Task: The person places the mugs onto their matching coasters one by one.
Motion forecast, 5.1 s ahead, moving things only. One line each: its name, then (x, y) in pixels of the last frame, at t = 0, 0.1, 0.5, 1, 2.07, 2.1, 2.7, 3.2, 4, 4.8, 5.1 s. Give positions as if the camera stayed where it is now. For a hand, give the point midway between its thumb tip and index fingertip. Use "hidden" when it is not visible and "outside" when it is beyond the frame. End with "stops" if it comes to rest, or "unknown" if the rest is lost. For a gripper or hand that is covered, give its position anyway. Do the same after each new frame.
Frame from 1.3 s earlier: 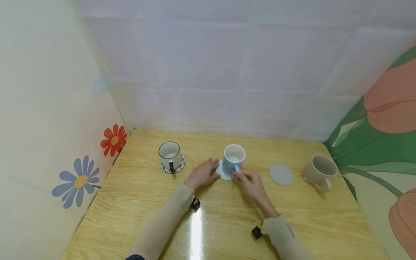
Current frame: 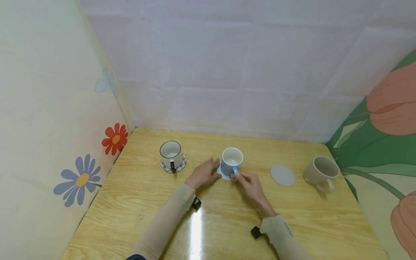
right hand: (238, 177) (238, 177) (237, 178) (237, 177) (237, 177) (237, 177) (239, 177) (246, 176) (266, 173) (275, 172) (281, 173)

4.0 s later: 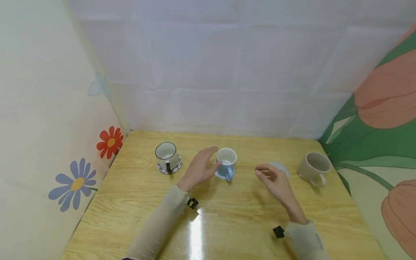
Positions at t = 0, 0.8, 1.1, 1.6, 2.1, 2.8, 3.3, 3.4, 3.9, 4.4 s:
left hand: (224, 156) (233, 156) (237, 156) (244, 156) (250, 156) (260, 159) (267, 160) (268, 160) (272, 161) (275, 163)
right hand: (260, 171) (269, 169) (275, 170) (287, 168) (299, 168) (311, 169) (320, 170) (322, 170) (332, 173) (333, 176)

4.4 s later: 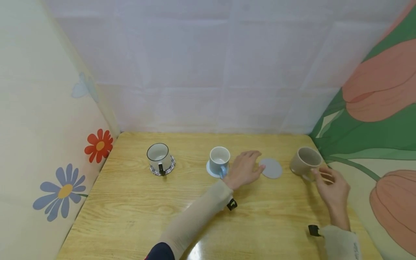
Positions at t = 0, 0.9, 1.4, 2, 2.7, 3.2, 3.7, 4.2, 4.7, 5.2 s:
left hand: (268, 160) (269, 161) (269, 163) (268, 167) stops
right hand: (323, 170) (322, 174) (319, 177) (319, 176) (318, 177) (315, 176) stops

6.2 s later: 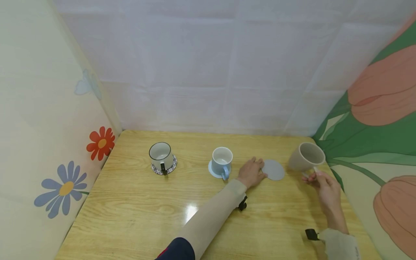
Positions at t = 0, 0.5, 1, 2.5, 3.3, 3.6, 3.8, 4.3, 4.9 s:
large beige mug: (307, 157) (305, 157) (303, 157) (296, 157) (291, 158) (291, 158) (291, 158) (290, 158) (286, 159)
right hand: (318, 176) (317, 176) (315, 175) (307, 175) (304, 176) (304, 176) (304, 175) (303, 175) (300, 176)

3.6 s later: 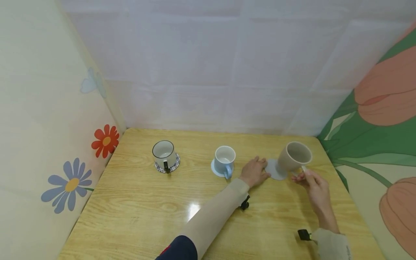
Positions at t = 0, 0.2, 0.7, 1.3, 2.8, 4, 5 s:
large beige mug: (294, 158) (295, 158) (294, 158) (290, 159) (286, 161) stops
right hand: (307, 176) (307, 176) (307, 175) (304, 176) (298, 177) stops

